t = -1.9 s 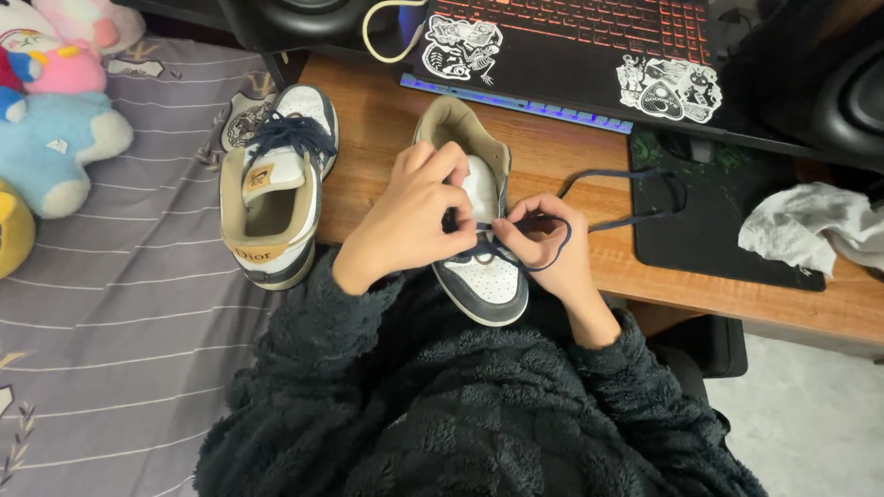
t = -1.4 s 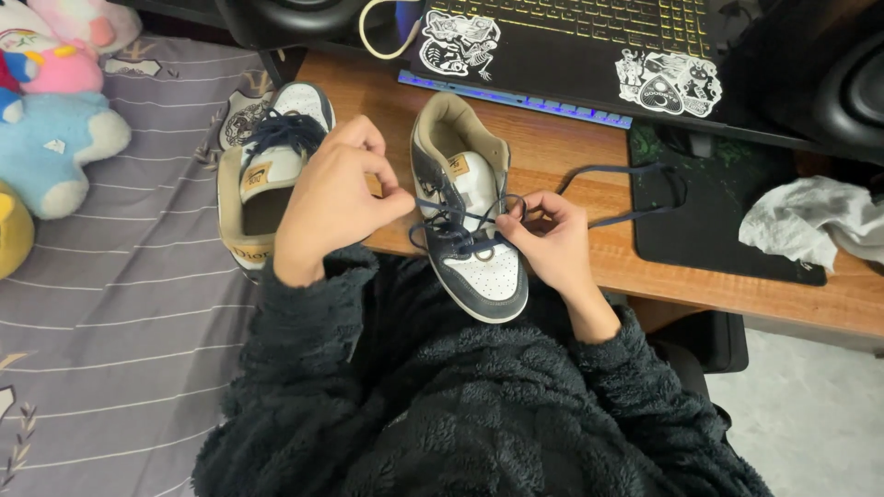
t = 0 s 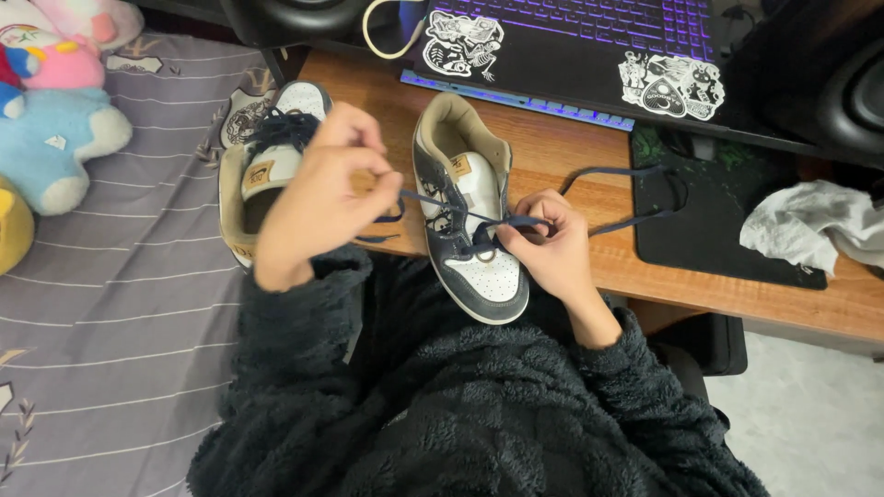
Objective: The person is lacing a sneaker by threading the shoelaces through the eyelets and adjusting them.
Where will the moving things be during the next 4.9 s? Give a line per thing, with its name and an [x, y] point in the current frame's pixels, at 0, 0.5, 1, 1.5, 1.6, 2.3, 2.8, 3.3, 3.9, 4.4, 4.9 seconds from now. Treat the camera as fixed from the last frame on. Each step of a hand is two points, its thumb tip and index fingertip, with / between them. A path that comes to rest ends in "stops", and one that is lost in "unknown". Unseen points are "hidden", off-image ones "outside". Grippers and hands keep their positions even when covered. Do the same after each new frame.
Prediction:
navy shoelace: [489, 225] [495, 228] [496, 230] [495, 232] [495, 236] [502, 233] [504, 233] stops
left hand: [396, 184]/[383, 192] [467, 203]/[459, 202] [469, 214]/[456, 216] [415, 194]/[395, 201] [433, 190]/[416, 191] [485, 243]/[480, 243] [502, 229]/[501, 232] [496, 225]/[489, 229] [487, 225]/[476, 220] [493, 231]/[483, 230] [486, 229]/[474, 232]
right hand: [498, 229]/[542, 241] [497, 230]/[541, 234] [498, 229]/[550, 232] [498, 234]/[529, 237] [504, 237]/[524, 235] [522, 226]/[514, 227] [512, 220]/[520, 205] [517, 224]/[517, 225] [517, 234]/[530, 231] [518, 238]/[527, 231] [524, 231]/[529, 230]

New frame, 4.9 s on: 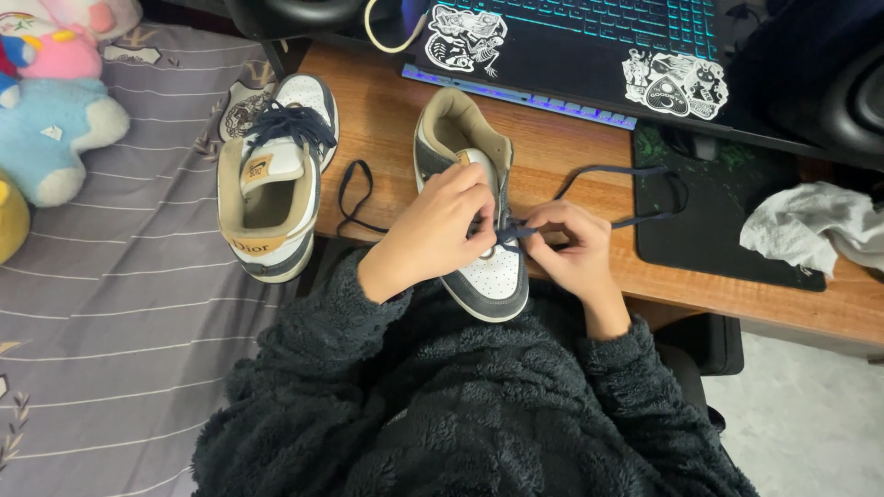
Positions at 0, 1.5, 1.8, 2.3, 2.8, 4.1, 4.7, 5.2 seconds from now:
navy shoelace: [511, 232] [510, 232] [512, 229] [510, 231] [512, 239] [494, 228] [497, 189] [553, 173]
left hand: [487, 226]/[475, 229] [492, 227]/[491, 224] [499, 221]/[486, 225] [484, 213]/[490, 211] [503, 218]/[498, 224] [481, 210]/[468, 209] [483, 151]/[493, 161] [449, 123]/[459, 98]
right hand: [525, 229]/[530, 228] [517, 222]/[529, 222] [522, 217]/[533, 216] [520, 225]/[531, 220] [522, 229]/[535, 228] [518, 225]/[512, 210] [492, 192]/[497, 191] [665, 45]/[632, 42]

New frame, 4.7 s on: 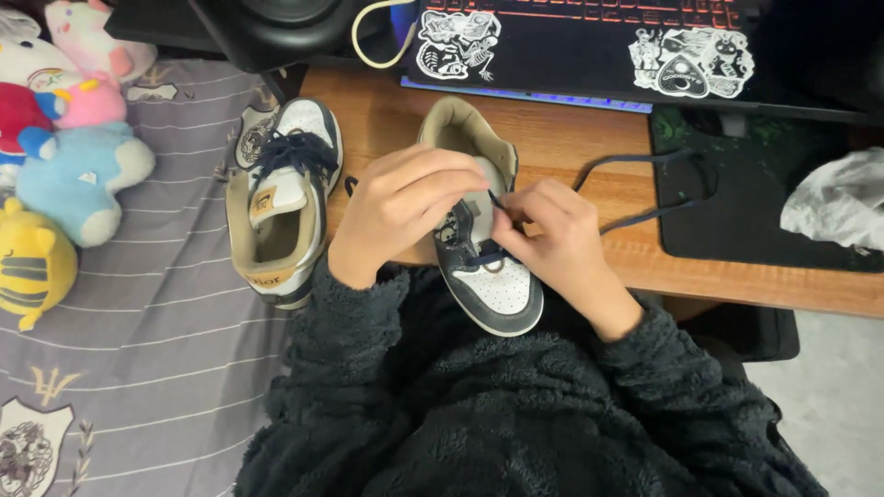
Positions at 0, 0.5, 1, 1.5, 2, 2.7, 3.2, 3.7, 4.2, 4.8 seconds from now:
navy shoelace: [496, 207] [555, 184] [571, 200] [569, 199] [575, 195] [540, 226] [502, 223] [492, 236] [515, 248] [518, 247]
left hand: [473, 175]/[484, 185] [442, 142]/[448, 117] [478, 169]/[483, 157] [480, 262]/[478, 231] [506, 264]/[507, 243] [513, 286]/[528, 211] [462, 230]/[466, 225] [451, 239]/[435, 237] [481, 252]/[474, 251] [487, 256]/[481, 252]
right hand: [495, 206]/[500, 205] [666, 35]/[629, 35] [715, 87]/[700, 43] [642, 170]/[628, 154] [722, 168]/[721, 155] [557, 213]/[549, 214] [508, 232]/[505, 225] [466, 275]/[481, 245] [505, 266]/[512, 242] [504, 266]/[509, 240]

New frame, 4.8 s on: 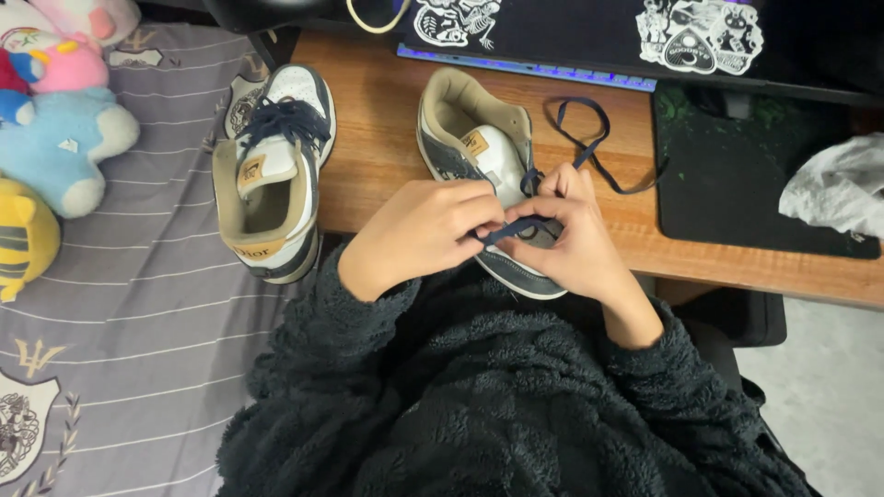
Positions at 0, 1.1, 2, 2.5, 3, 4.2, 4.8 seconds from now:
navy shoelace: [517, 225] [521, 207] [510, 232] [489, 232] [459, 232] [442, 237] [494, 213]
left hand: [484, 233]/[479, 229] [502, 234]/[489, 227] [510, 242]/[480, 247] [474, 209]/[495, 214] [249, 117]/[278, 131] [280, 207]/[262, 172] [345, 145]/[354, 76]
right hand: [501, 244]/[507, 218] [509, 221]/[506, 214] [509, 216]/[524, 215] [496, 225]/[522, 220] [495, 229]/[492, 222] [517, 218]/[514, 220] [527, 210]/[537, 202]

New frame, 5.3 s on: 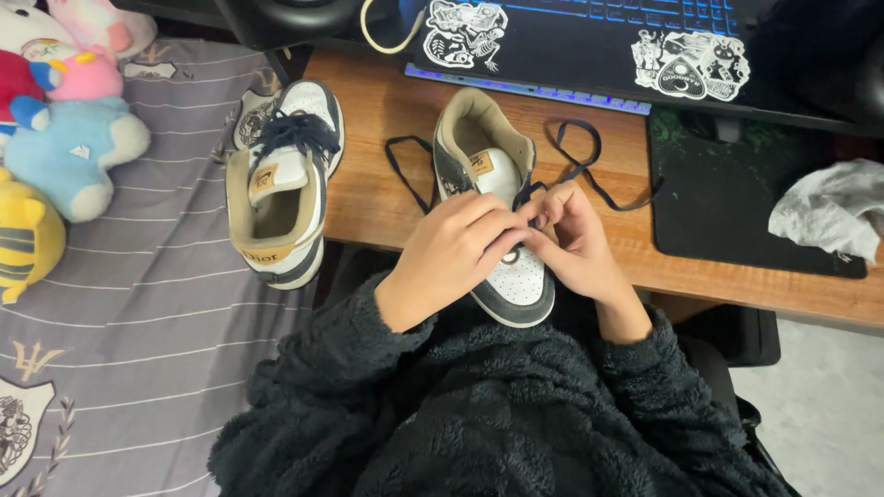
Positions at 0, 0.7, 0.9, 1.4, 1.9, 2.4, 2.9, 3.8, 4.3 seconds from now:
navy shoelace: [528, 210] [512, 240] [510, 240] [497, 231] [499, 232] [504, 252] [506, 262] [514, 241] [502, 249]
left hand: [522, 232]/[521, 229] [502, 249]/[492, 249] [501, 244]/[488, 257] [476, 208]/[460, 233] [479, 214]/[462, 234] [481, 260]/[463, 273] [489, 262]/[477, 272] [471, 248]/[451, 267] [484, 245]/[469, 262]
right hand: [518, 234]/[553, 227] [509, 251]/[508, 242] [518, 241]/[509, 240] [513, 237]/[508, 231] [502, 250]/[496, 232] [528, 250]/[522, 260] [508, 272]/[504, 284] [567, 241]/[548, 258] [498, 273]/[504, 257]

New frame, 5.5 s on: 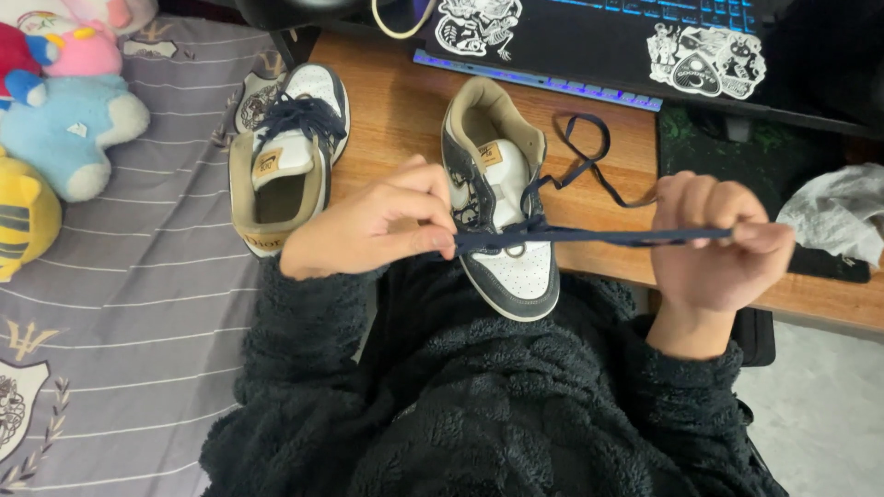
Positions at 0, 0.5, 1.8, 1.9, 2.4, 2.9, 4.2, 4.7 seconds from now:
navy shoelace: [559, 236] [544, 219] [553, 234] [553, 238] [561, 248] [543, 246] [549, 227] [551, 238]
left hand: [451, 240]/[455, 255] [401, 223]/[407, 242] [491, 234]/[491, 240] [495, 237]/[494, 240] [494, 241]/[508, 240] [499, 231]/[517, 237] [492, 235]/[507, 244] [488, 251]/[486, 248]
right hand: [743, 216]/[723, 247] [733, 201]/[717, 223] [661, 233]/[642, 267] [670, 244]/[647, 275] [703, 264]/[673, 289] [576, 279]/[534, 225] [652, 223]/[632, 251] [655, 226]/[638, 250]

